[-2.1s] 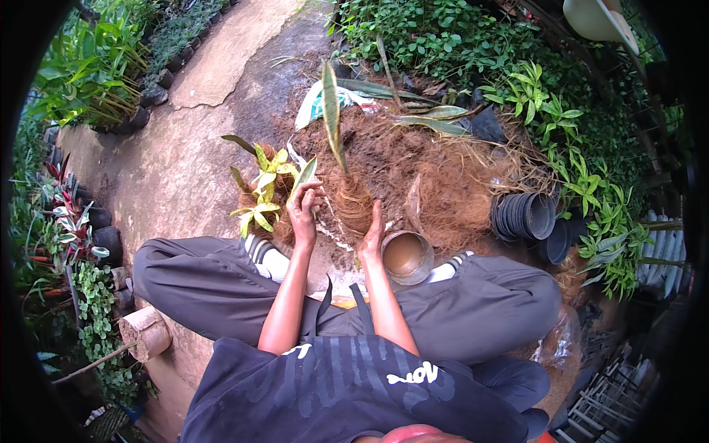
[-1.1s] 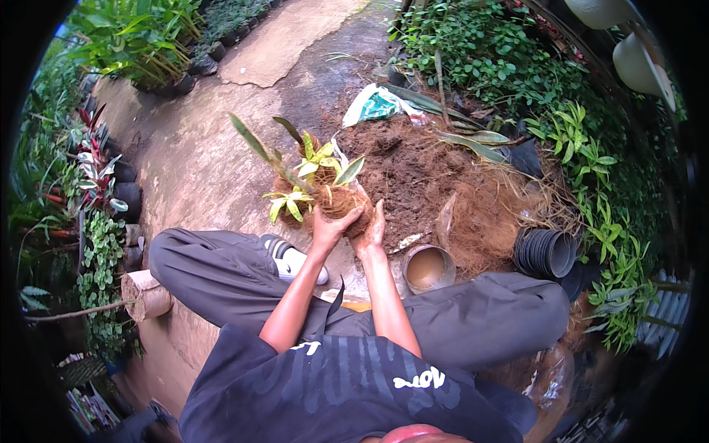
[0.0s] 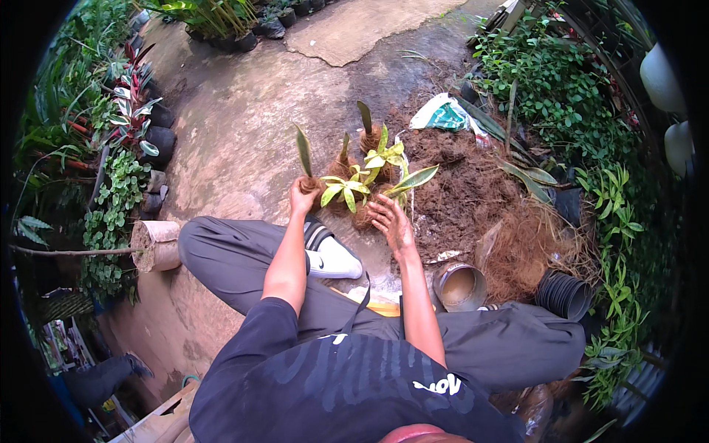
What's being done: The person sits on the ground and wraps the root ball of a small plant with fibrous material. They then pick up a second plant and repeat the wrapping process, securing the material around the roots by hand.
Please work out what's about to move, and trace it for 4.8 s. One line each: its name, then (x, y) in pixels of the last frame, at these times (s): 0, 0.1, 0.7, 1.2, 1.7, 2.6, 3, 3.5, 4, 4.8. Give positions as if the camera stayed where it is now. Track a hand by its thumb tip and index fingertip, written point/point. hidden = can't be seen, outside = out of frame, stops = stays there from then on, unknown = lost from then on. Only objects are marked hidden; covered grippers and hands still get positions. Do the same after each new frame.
snake plant with fiber-wrapped root ball: (308, 177) (318, 175) (312, 179) (319, 177) (339, 183) (371, 163) stops
left hand: (319, 188)/(307, 177) (323, 190)/(312, 180) (317, 193)/(310, 182) (319, 192)/(308, 174) (336, 196)/(324, 188) (404, 234)/(410, 210) (409, 227)/(413, 206) (411, 238)/(410, 229) (430, 196)/(438, 202) (411, 210)/(406, 207)
right hand: (398, 200)/(380, 196) (402, 201)/(385, 197) (408, 200)/(393, 196) (422, 201)/(407, 196) (441, 214)/(431, 207) (423, 254)/(434, 241) (426, 251)/(439, 238) (414, 251)/(421, 237) (445, 223)/(443, 208) (423, 236)/(443, 223)

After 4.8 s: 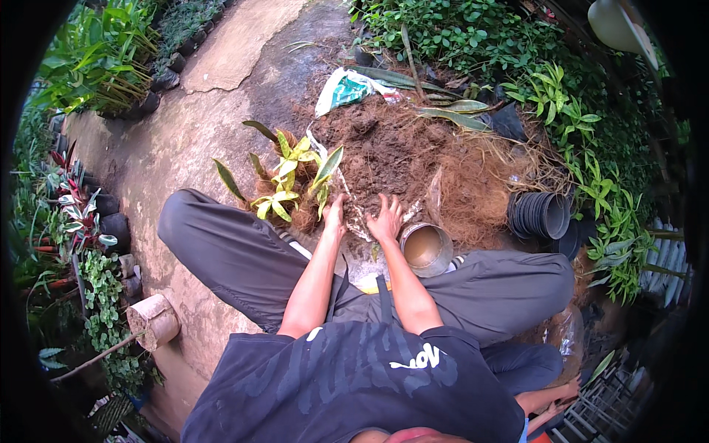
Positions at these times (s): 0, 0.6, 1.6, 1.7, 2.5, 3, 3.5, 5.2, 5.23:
ball of damp soil: hidden hidden hidden hidden (342, 206) (346, 210) (355, 207) (369, 214) (368, 214)
left hand: (345, 195)/(341, 194) (339, 200)/(344, 202) (351, 199)/(343, 196) (353, 200)/(345, 195) (350, 200)/(342, 195) (339, 196)/(346, 196) (340, 190)/(355, 190) (377, 209)/(375, 194) (376, 207)/(373, 193)
right hand: (369, 214)/(383, 193) (364, 224)/(367, 212) (419, 172)/(413, 170) (443, 170)/(438, 164) (386, 198)/(385, 188) (368, 223)/(372, 211) (373, 183)/(363, 189) (386, 196)/(364, 198) (388, 194)/(362, 198)

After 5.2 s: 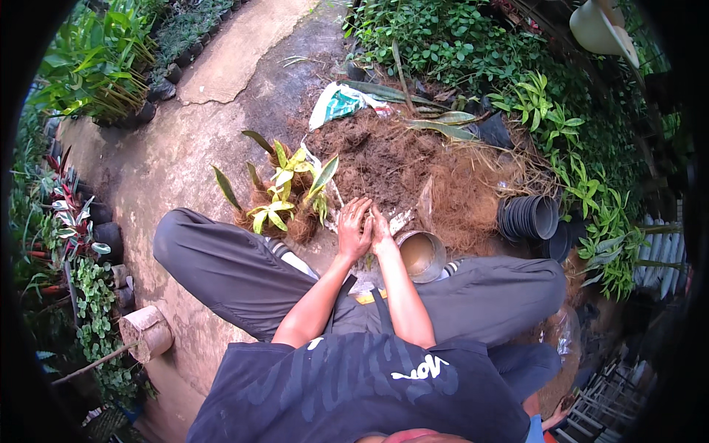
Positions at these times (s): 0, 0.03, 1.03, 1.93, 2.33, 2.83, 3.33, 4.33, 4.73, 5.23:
ball of damp soil: (364, 223) (364, 222) (352, 217) (360, 219) (362, 220) (370, 217) (377, 209) (367, 215) (365, 219) (373, 212)
left hand: (373, 217)/(371, 202) (372, 215)/(369, 201) (343, 197)/(350, 197) (356, 202)/(359, 201) (357, 202)/(357, 202) (368, 201)/(372, 200) (366, 195)/(375, 192) (354, 195)/(362, 196) (363, 197)/(363, 196) (369, 201)/(371, 197)
right hand: (380, 205)/(359, 208) (383, 203)/(357, 208) (366, 204)/(365, 205) (359, 219)/(365, 213) (361, 216)/(372, 213) (378, 206)/(386, 202) (394, 202)/(389, 193) (378, 194)/(374, 190) (386, 209)/(372, 204) (384, 200)/(374, 197)

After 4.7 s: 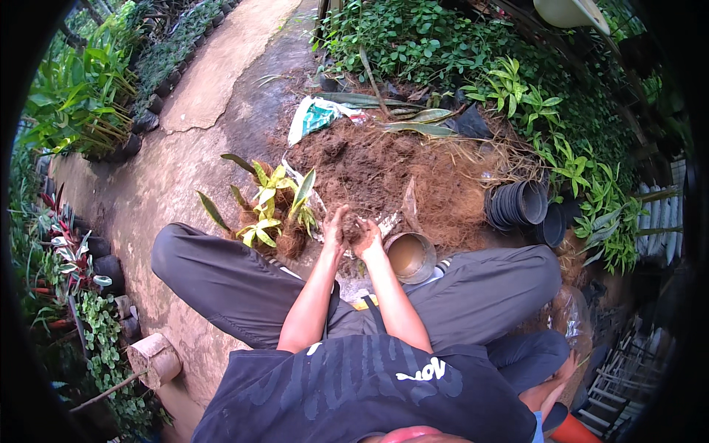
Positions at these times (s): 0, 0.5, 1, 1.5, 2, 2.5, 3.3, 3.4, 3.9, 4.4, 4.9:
ball of damp soil: (350, 228) (356, 221) (353, 229) (353, 230) (331, 224) (352, 230) (340, 224) (346, 221) (344, 232) (326, 235) (342, 232)
left hand: (344, 207)/(345, 207) (349, 210)/(351, 206) (361, 219)/(360, 209) (359, 223)/(357, 216) (322, 211)/(329, 208) (344, 213)/(354, 209) (354, 218)/(352, 213) (358, 216)/(356, 213) (334, 219)/(344, 217) (315, 221)/(325, 218) (335, 217)/(344, 215)
right hand: (370, 216)/(356, 213) (365, 207)/(356, 205) (364, 213)/(356, 212) (382, 207)/(347, 218) (370, 205)/(347, 211) (370, 216)/(352, 214) (372, 210)/(344, 217) (380, 209)/(347, 217) (412, 241)/(403, 241) (405, 245)/(399, 244) (408, 248)/(398, 246)

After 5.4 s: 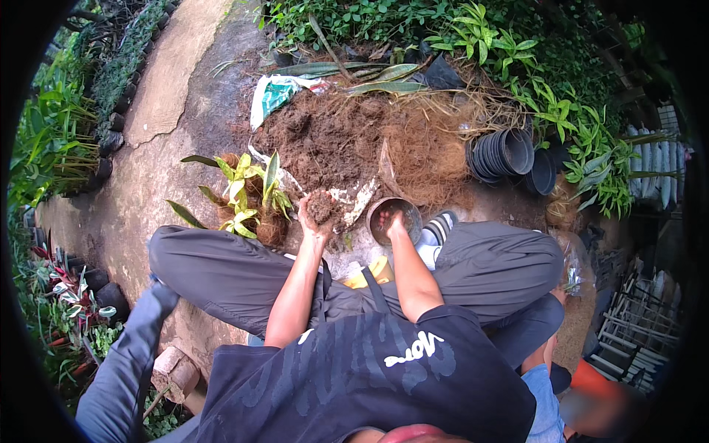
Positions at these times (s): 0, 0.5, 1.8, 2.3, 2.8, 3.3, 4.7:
ball of damp soil: (320, 207) (328, 204) (322, 206) (325, 206) (336, 201) (334, 206) (322, 206)
left hand: (310, 195)/(319, 192) (318, 191)/(325, 189) (312, 193)/(319, 192) (316, 191)/(324, 190) (325, 188)/(333, 186) (327, 189)/(337, 185) (309, 196)/(321, 188)
right hand: (400, 209)/(388, 209) (404, 206)/(388, 207) (403, 208)/(392, 206) (402, 211)/(389, 205) (401, 203)/(378, 202) (364, 184)/(346, 191) (412, 148)/(412, 147)

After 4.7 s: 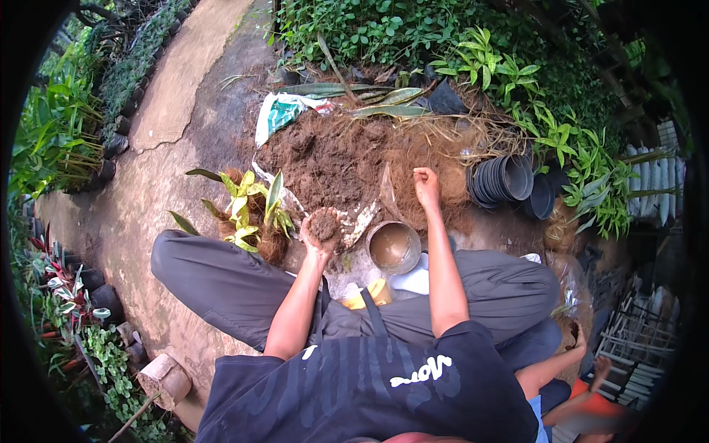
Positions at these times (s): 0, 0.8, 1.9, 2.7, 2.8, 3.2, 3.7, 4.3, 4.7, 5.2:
ball of damp soil: (323, 226) (310, 214) (318, 218) (323, 219) (324, 216) (320, 218) (330, 216) (336, 218) (333, 221) (340, 221)
short variegated snake plant cutting: (400, 96) (400, 96) (400, 96) (400, 96) (400, 96) (402, 97) (411, 146) (364, 176) (349, 184) (353, 182)
long gray-green snake plant leaf: (391, 111) (391, 111) (372, 118) (377, 125) (383, 127) (377, 121) stops
left hand: (311, 216)/(324, 209) (298, 203)/(309, 196) (306, 207)/(318, 201) (311, 207)/(324, 201) (312, 204)/(326, 199) (308, 204)/(323, 198) (318, 203)/(332, 198) (326, 201)/(346, 196) (324, 204)/(337, 202) (333, 204)/(342, 200)
right hand: (415, 173)/(414, 171) (365, 137)/(364, 124) (381, 117)/(389, 105) (399, 132)/(397, 124) (401, 136)/(402, 131) (401, 108)/(405, 103) (396, 144)/(390, 149) (347, 192)/(353, 188) (335, 199)/(342, 197) (341, 202)/(354, 196)

